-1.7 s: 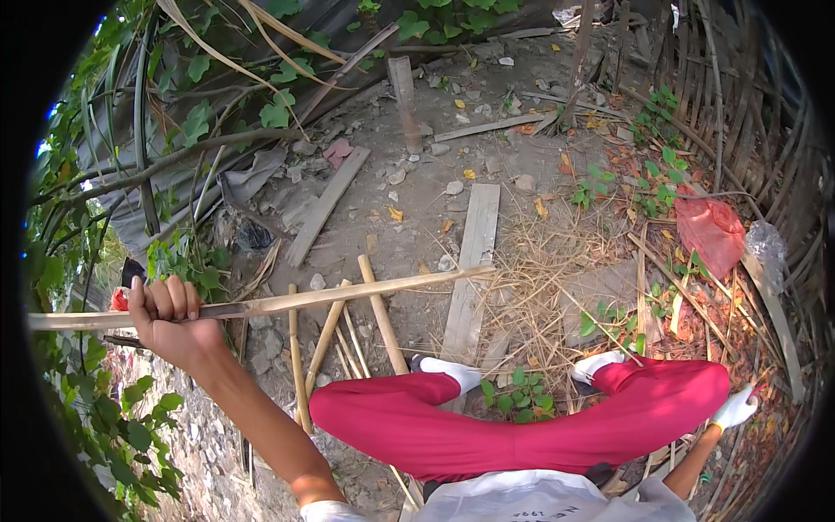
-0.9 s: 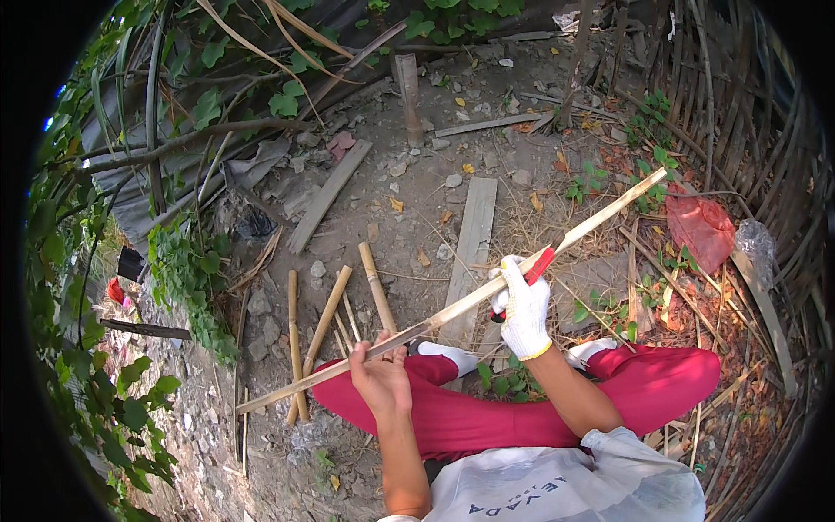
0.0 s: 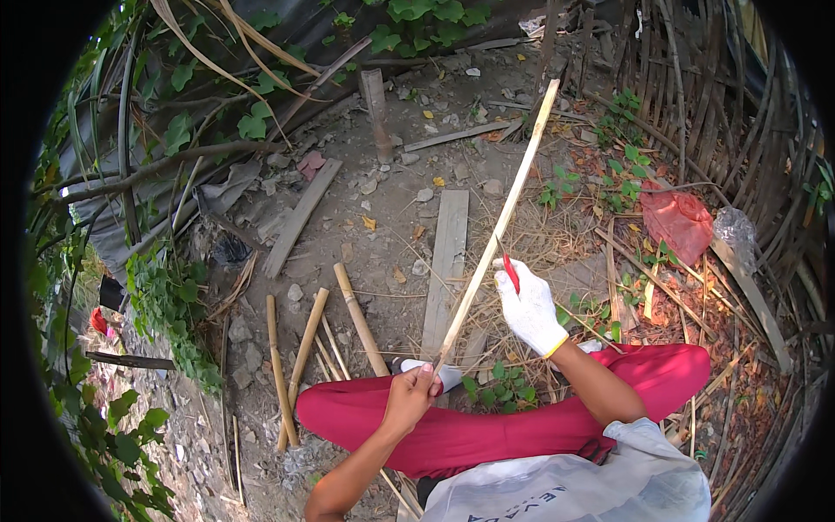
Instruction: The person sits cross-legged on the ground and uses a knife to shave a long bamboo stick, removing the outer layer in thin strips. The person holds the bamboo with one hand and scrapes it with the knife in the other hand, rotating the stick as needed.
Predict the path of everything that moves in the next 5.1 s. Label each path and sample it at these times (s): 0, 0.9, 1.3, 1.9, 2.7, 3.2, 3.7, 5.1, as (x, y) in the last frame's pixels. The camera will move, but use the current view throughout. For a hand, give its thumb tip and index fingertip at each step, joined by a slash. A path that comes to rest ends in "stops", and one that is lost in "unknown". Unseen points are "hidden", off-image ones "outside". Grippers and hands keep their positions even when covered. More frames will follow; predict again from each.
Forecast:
long split bamboo stick: (467, 300) (458, 313) (455, 314) (440, 312) (465, 313) (449, 313) (456, 334) (468, 363)
red utility knife: (510, 271) (477, 340) (471, 342) (456, 332) (491, 322) (460, 335) (474, 301) (510, 274)
left hand: (427, 364)/(438, 382) (443, 358)/(454, 373) (443, 362)/(452, 379) (433, 356)/(442, 373) (446, 362)/(456, 379) (438, 363)/(448, 381) (439, 387)/(447, 405) (429, 458)/(435, 473)
right hand: (495, 276)/(502, 263) (473, 337)/(485, 340) (475, 343)/(482, 343) (464, 333)/(468, 332) (481, 332)/(493, 333) (465, 335)/(472, 336) (479, 297)/(484, 300) (515, 270)/(518, 273)

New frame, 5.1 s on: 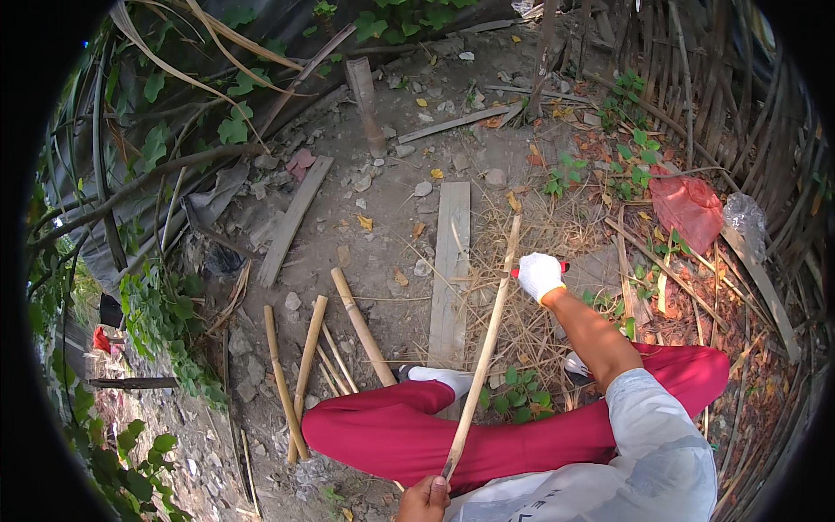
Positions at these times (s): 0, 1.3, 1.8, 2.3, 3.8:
long split bamboo stick: (479, 376) (449, 338) (461, 328) (457, 334) (467, 317)
red utility knife: (517, 271) (472, 341) (476, 352) (471, 328) (478, 339)
left hand: (443, 478)/(450, 491) (468, 393)/(463, 405) (466, 387)/(460, 397) (461, 390)/(464, 401) (469, 379)/(467, 380)
right hand: (523, 267)/(526, 270) (473, 347)/(487, 344) (491, 354)/(496, 351) (485, 329)/(488, 329) (493, 345)/(497, 340)

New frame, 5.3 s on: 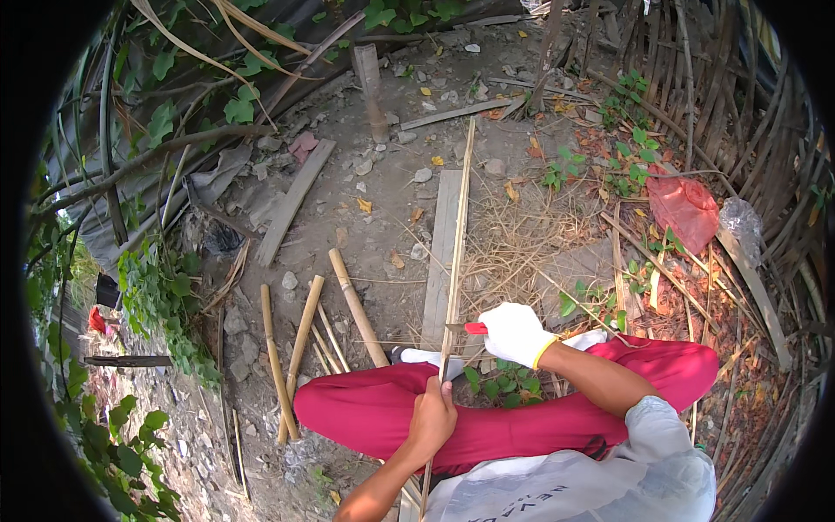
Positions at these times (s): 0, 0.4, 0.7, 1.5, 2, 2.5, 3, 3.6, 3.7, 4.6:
long split bamboo stick: (451, 313) (450, 315) (479, 347) (495, 379) (440, 307) (439, 317) (442, 312) (440, 316) (447, 307) (459, 334)
red utility knife: (475, 328) (459, 330) (502, 258) (592, 231) (529, 263) (503, 271) (507, 263) (487, 308) (468, 315) (478, 286)
left hand: (450, 382)/(444, 388) (451, 379)/(447, 387) (465, 423)/(457, 428) (418, 482)/(420, 489) (438, 396)/(456, 399) (429, 390)/(446, 391) (432, 385)/(451, 384) (434, 371)/(451, 373) (440, 366)/(455, 372) (460, 410)/(452, 412)
right hand: (491, 334)/(492, 332) (472, 327)/(476, 326) (515, 264)/(518, 266) (585, 244)/(591, 246) (536, 268)/(519, 264) (510, 286)/(500, 288) (513, 276)/(503, 282) (485, 317)/(494, 310) (473, 322)/(480, 316) (486, 287)/(490, 287)

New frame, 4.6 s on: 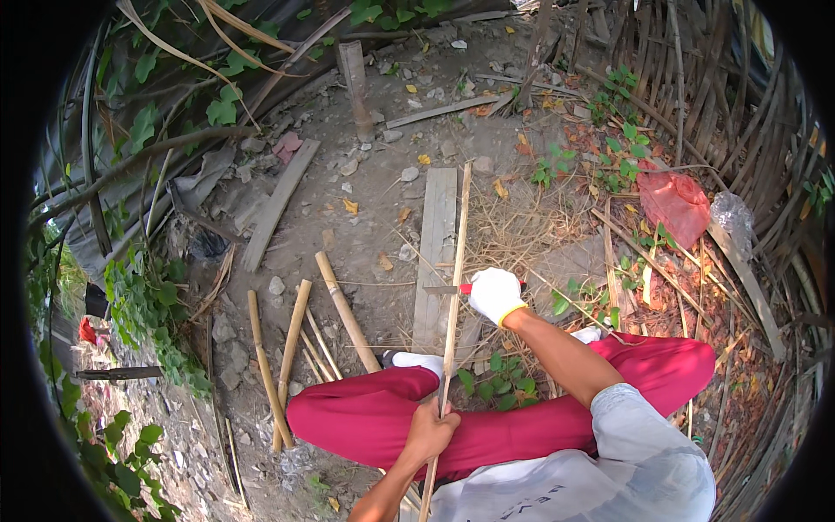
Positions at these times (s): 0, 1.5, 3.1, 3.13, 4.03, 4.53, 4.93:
long split bamboo stick: (450, 339) (444, 313) (466, 367) (462, 367) (445, 316) (478, 352) (467, 359)
red utility knife: (467, 288) (458, 324) (532, 221) (538, 218) (457, 337) (503, 284) (488, 282)
left hand: (454, 416)/(446, 419) (461, 384)/(452, 388) (445, 503)/(430, 500) (440, 500)/(429, 500) (462, 386)/(450, 392) (470, 427)/(461, 429) (458, 453)/(449, 453)
right hand: (476, 289)/(480, 290) (466, 329)/(475, 329) (540, 223)/(542, 225) (545, 222)/(547, 224) (463, 340)/(472, 338) (511, 289)/(515, 288) (499, 286)/(504, 286)

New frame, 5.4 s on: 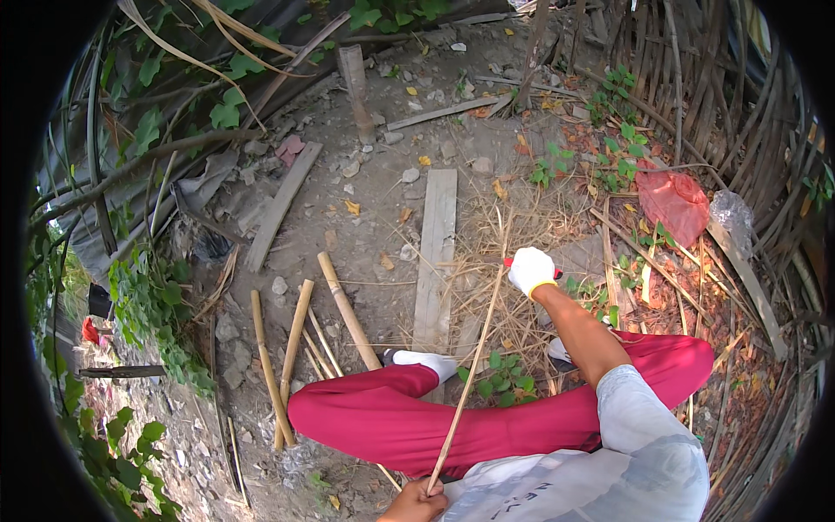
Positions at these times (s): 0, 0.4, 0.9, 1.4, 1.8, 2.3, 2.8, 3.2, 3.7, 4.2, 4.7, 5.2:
long split bamboo stick: (471, 376) (423, 360) (448, 314) (466, 333) (462, 330) (465, 350) (471, 371) (433, 352) (451, 324) (451, 329) (460, 338) (466, 361)
red utility knife: (509, 262) (529, 251) (464, 327) (478, 328) (471, 320) (483, 287) (508, 258) (526, 255) (463, 334) (460, 331) (472, 294) (492, 268)
left hand: (443, 493)/(440, 497) (435, 464)/(428, 471) (457, 388)/(448, 393) (468, 402)/(462, 401) (469, 400)/(461, 398) (458, 446)/(450, 443) (442, 493)/(439, 487) (440, 461)/(429, 462) (467, 394)/(456, 398) (462, 395)/(453, 397) (463, 411)/(454, 413) (450, 463)/(439, 463)
right hand: (521, 263)/(524, 264) (517, 259)/(529, 266) (469, 334)/(477, 333) (482, 339)/(491, 338) (487, 320)/(493, 320) (493, 292)/(497, 292) (516, 262)/(518, 265) (509, 265)/(518, 274) (470, 339)/(480, 338) (470, 333)/(476, 331) (481, 297)/(487, 295) (502, 271)/(507, 271)

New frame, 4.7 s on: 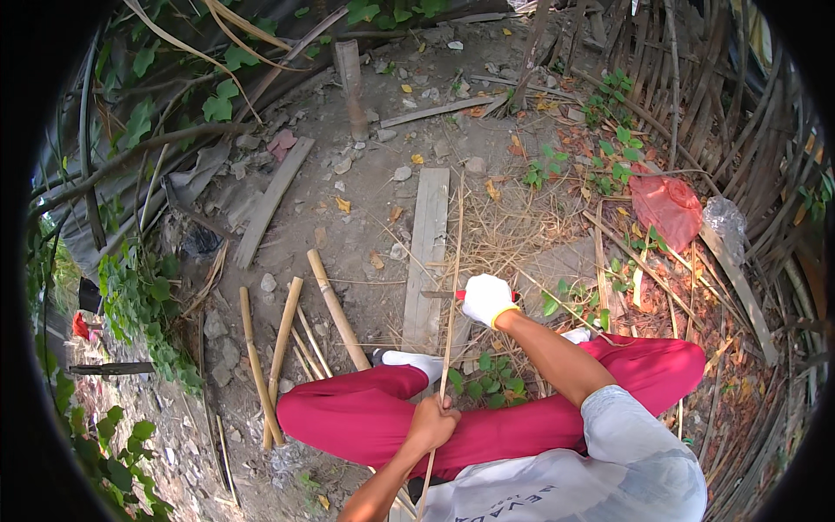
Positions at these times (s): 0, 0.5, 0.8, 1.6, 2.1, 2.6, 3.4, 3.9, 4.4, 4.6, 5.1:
long split bamboo stick: (449, 339) (455, 362) (452, 363) (458, 370) (433, 348) (436, 322) (444, 322) (432, 324) (434, 329) (461, 348) (455, 358)
red utility knife: (461, 295) (482, 268) (482, 266) (513, 254) (482, 304) (454, 334) (453, 336) (442, 331) (445, 316) (480, 289) (486, 256)
left hand: (452, 413)/(443, 415) (439, 465)/(429, 465) (435, 476)/(423, 476) (426, 485)/(423, 484) (445, 428)/(428, 432) (457, 393)/(437, 394) (447, 389)/(439, 387) (441, 387)/(432, 385) (447, 395)/(437, 393) (458, 424)/(450, 421) (442, 454)/(434, 452)
right hand: (470, 298)/(476, 296) (492, 272)/(497, 272) (492, 271)/(496, 271) (501, 263)/(511, 268) (479, 314)/(490, 314) (458, 339)/(469, 339) (463, 340)/(470, 338) (450, 333)/(457, 332) (454, 318)/(460, 317) (484, 293)/(491, 291) (493, 260)/(499, 260)

